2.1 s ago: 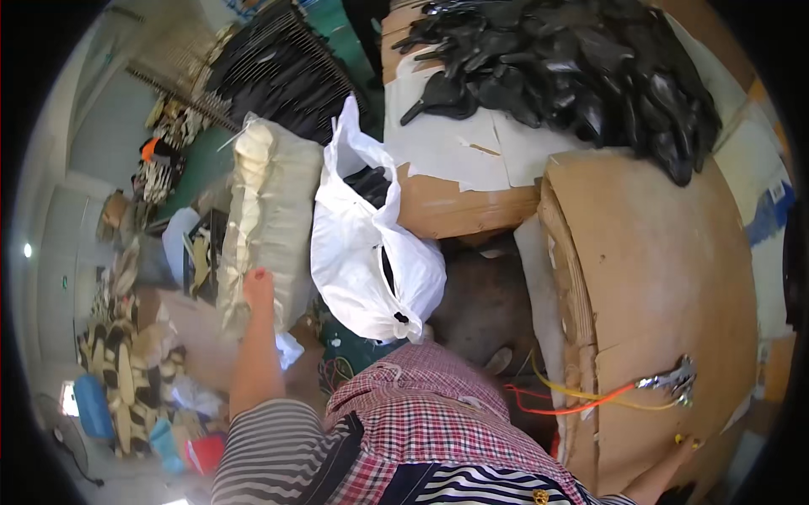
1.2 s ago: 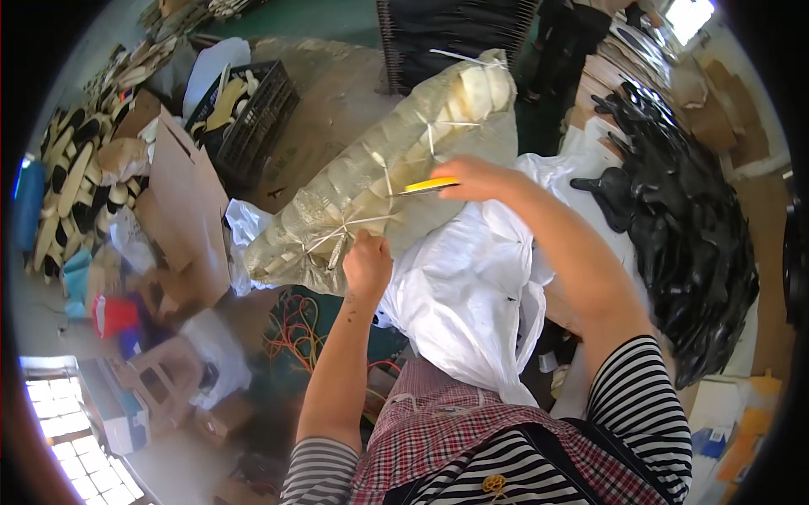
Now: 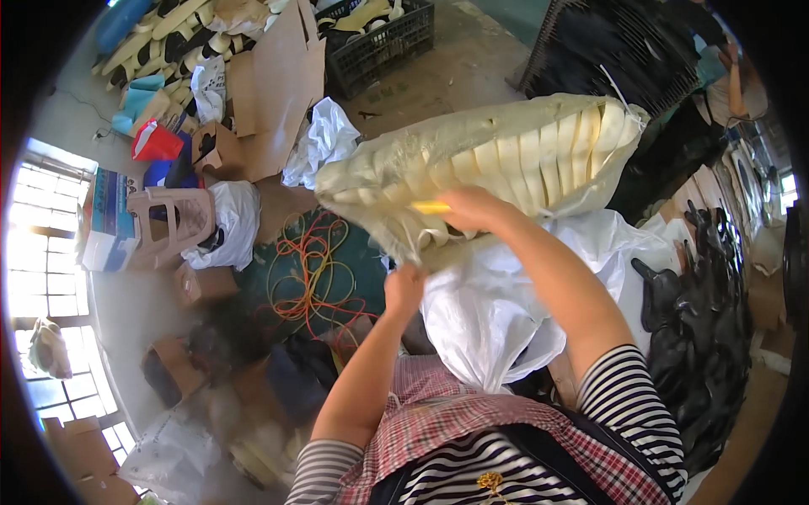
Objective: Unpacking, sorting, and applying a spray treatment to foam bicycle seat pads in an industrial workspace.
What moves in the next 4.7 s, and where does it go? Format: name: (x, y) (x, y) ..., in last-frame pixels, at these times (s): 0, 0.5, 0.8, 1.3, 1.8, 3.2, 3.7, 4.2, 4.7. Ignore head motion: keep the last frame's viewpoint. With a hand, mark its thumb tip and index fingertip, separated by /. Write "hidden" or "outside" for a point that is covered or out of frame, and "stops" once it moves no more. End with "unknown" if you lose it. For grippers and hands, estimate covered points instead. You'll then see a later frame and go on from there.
olive woven sack: (480, 177) (506, 184) (523, 176) (540, 186) (524, 186) (480, 151) stops
yellow utility knife: (432, 207) (560, 254) (633, 215) (615, 294) (634, 154) (227, 329) (243, 351) (251, 329) (260, 345)
white tie string: (407, 252) (410, 235) (303, 114) (600, 78) (628, 95) outside (223, 475) hidden hidden
white printed sack: hidden hidden hidden hidden hidden (159, 468) (181, 454) (184, 458) (174, 475)
left hand: (425, 272)/(415, 280) (400, 232)/(410, 232) (371, 101)/(376, 77) (624, 108)/(625, 104) (621, 102)/(617, 98) outside (193, 488)/(195, 490) (199, 497)/(202, 502) (186, 494)/(184, 496)
right hand: (447, 222)/(444, 211) (561, 268)/(567, 247) (621, 232)/(630, 222) (615, 307)/(612, 297) (631, 159)/(625, 153) (229, 336)/(232, 329) (250, 359)/(247, 348) (259, 340)/(256, 327) (267, 351)/(265, 338)

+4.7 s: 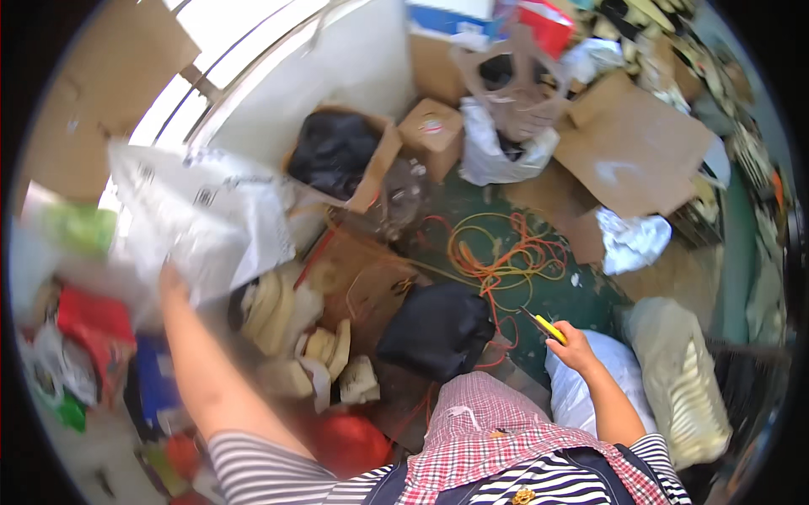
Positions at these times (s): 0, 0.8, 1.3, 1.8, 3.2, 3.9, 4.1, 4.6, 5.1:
olive woven sack: (676, 379) (676, 379) (689, 375) (685, 391) (686, 428) (715, 435) stops
yellow utility knife: (547, 327) outside hidden hidden hidden hidden hidden hidden hidden
row of cream foam seat pads: (689, 404) (689, 404) (689, 404) (689, 404) (713, 404) (712, 406) (715, 407) (728, 403) (725, 410)
left hand: (189, 256)/(182, 251) (671, 259)/(673, 254) (690, 342)/(687, 332) (682, 349)/(679, 335) (694, 357)/(686, 335) (691, 371)/(714, 362) (696, 375)/(719, 366) (709, 384)/(730, 378) (710, 386)/(731, 381)
right hand: (553, 343)/(559, 330) outside outside (689, 467)/(692, 471) (716, 469)/(716, 463) (689, 461)/(703, 473) (690, 460)/(704, 473) (715, 451)/(732, 456) (713, 464)/(720, 476)

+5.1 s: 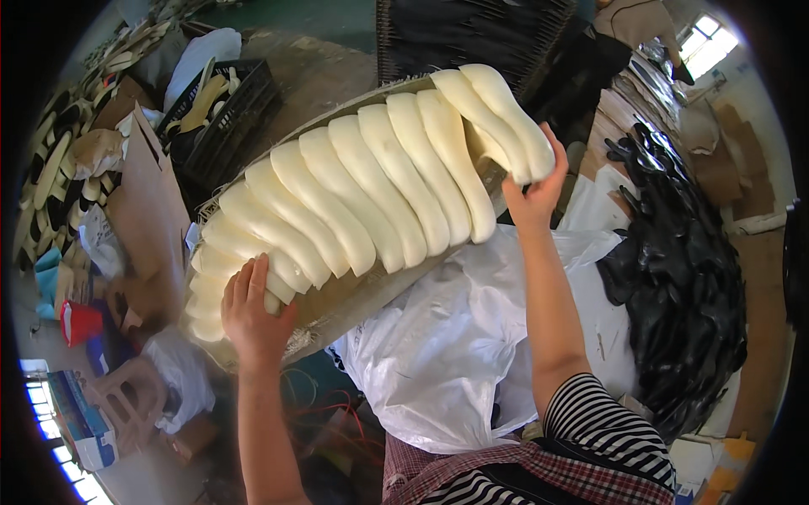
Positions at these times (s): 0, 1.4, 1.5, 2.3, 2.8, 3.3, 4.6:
row of cream foam seat pads: (360, 196) (350, 167) (350, 168) (348, 169) (343, 164) (399, 190) (661, 484)
left hand: (287, 302)/(266, 254) (281, 286)/(265, 239) (282, 284)/(265, 237) (283, 280)/(276, 226) (279, 271)/(275, 226) (281, 348)/(267, 299) (674, 499)/(686, 484)
right hand: (506, 171)/(550, 134) (463, 198)/(494, 144) (461, 196)/(494, 142) (481, 183)/(470, 139) (451, 167)/(443, 135) (556, 229)/(555, 167) (704, 491)/(711, 484)

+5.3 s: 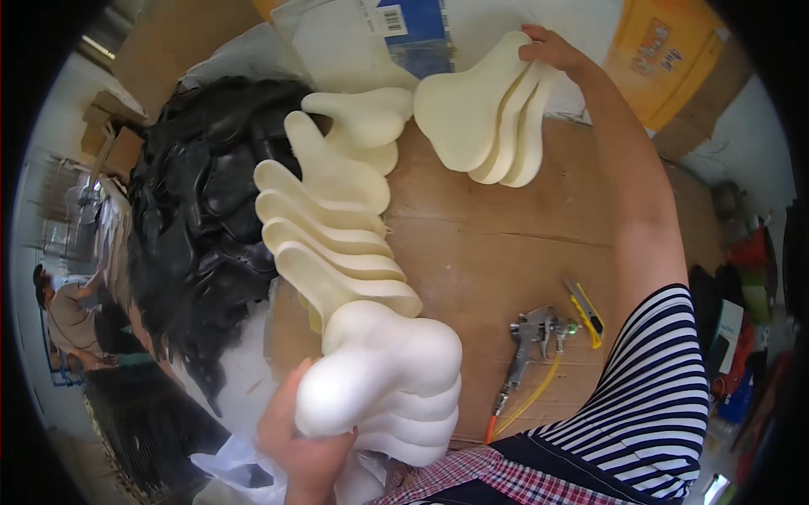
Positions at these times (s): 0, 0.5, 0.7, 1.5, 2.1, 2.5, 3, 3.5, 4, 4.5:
yellow utility knife: (584, 311) (584, 311) (574, 304) (663, 286) stops
metal spray gun with hoses: (535, 338) (535, 338) (535, 338) (584, 356) (606, 368) stops
row of cream foam seat pads: (373, 271) (468, 238) (443, 212) (464, 215) (456, 192) (411, 202) stops
left hand: (361, 410)/(303, 361) (501, 122)/(463, 102) (483, 84)/(444, 70) (487, 217)/(426, 180) (506, 213)/(460, 132) (471, 166)/(419, 125) (256, 422)/(248, 413) outside outside outside
right hand: (518, 51)/(510, 28) (601, 177)/(605, 167) (579, 308)/(586, 297) (613, 381)/(616, 365) (525, 108)/(530, 97) (542, 84)/(544, 76) (473, 297)/(457, 287) outside (236, 498)/(239, 499) (221, 484)/(213, 478)

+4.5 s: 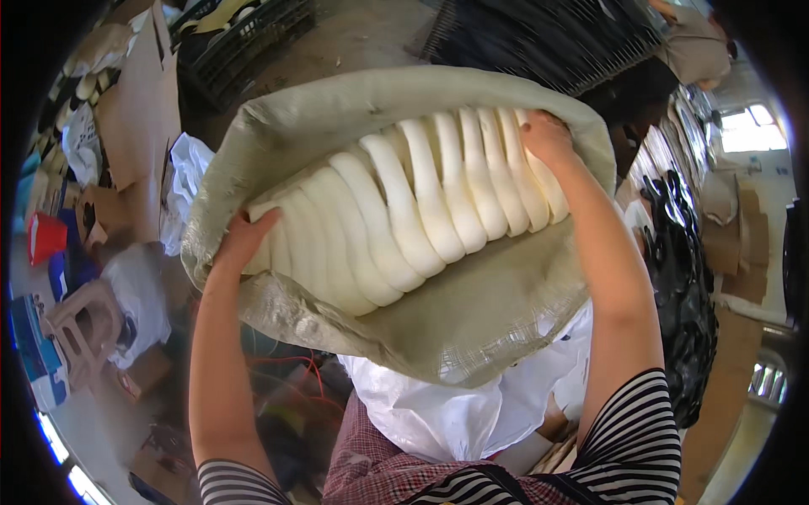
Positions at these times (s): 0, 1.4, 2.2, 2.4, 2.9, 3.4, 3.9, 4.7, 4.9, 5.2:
olive woven sack: (404, 227) (404, 227) (404, 227) (404, 227) (404, 227) (404, 227) (404, 227) (436, 248) (369, 203) (396, 211)
row of cream foam seat pads: (404, 202) (465, 235) outside outside outside outside outside stops
left hand: (269, 212)/(244, 212) (347, 278)/(322, 232) outside outside outside outside (497, 486)/(500, 474) (277, 174)/(258, 133) (93, 152)/(97, 145) (354, 229)/(360, 222)
right hand: (521, 125)/(530, 113) (543, 151)/(593, 103) unknown

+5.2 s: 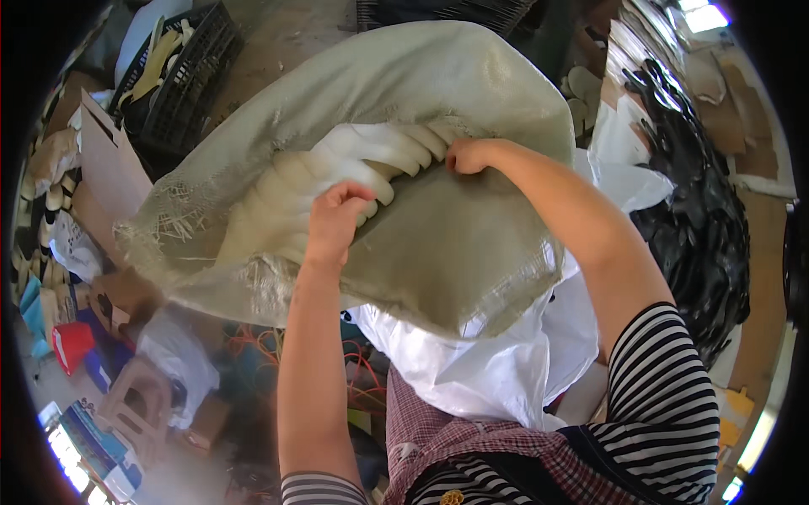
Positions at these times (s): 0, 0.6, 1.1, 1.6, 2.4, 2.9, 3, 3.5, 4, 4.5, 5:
small bunch of foam seat pads: hidden (473, 118) (462, 116) (454, 130) (451, 115) (478, 111) (475, 117) (535, 162) (697, 397) (621, 480) (619, 486)
small bunch of foam seat pads: hidden hidden (282, 229) (314, 212) (342, 185) (363, 189) (361, 199) (347, 208) (502, 233) (666, 426) (664, 448)
left hand: (341, 213)/(345, 204) (255, 270)/(248, 263) (263, 244)/(244, 239) (305, 210)/(289, 188) (348, 180)/(342, 171) (363, 177)/(355, 154) (356, 193)/(346, 168) (313, 197)/(295, 178) (442, 143)/(331, 55) (703, 399)/(708, 388) (691, 446)/(699, 434)
right hand: (454, 156)/(451, 154) (479, 80)/(491, 64) (469, 81)/(482, 65) (457, 144)/(465, 102) (470, 119)/(473, 87) (494, 108)/(492, 88) (496, 116)/(497, 82) (584, 168)/(571, 124) (699, 424)/(718, 382) (646, 480)/(652, 459) (666, 450)/(684, 445)

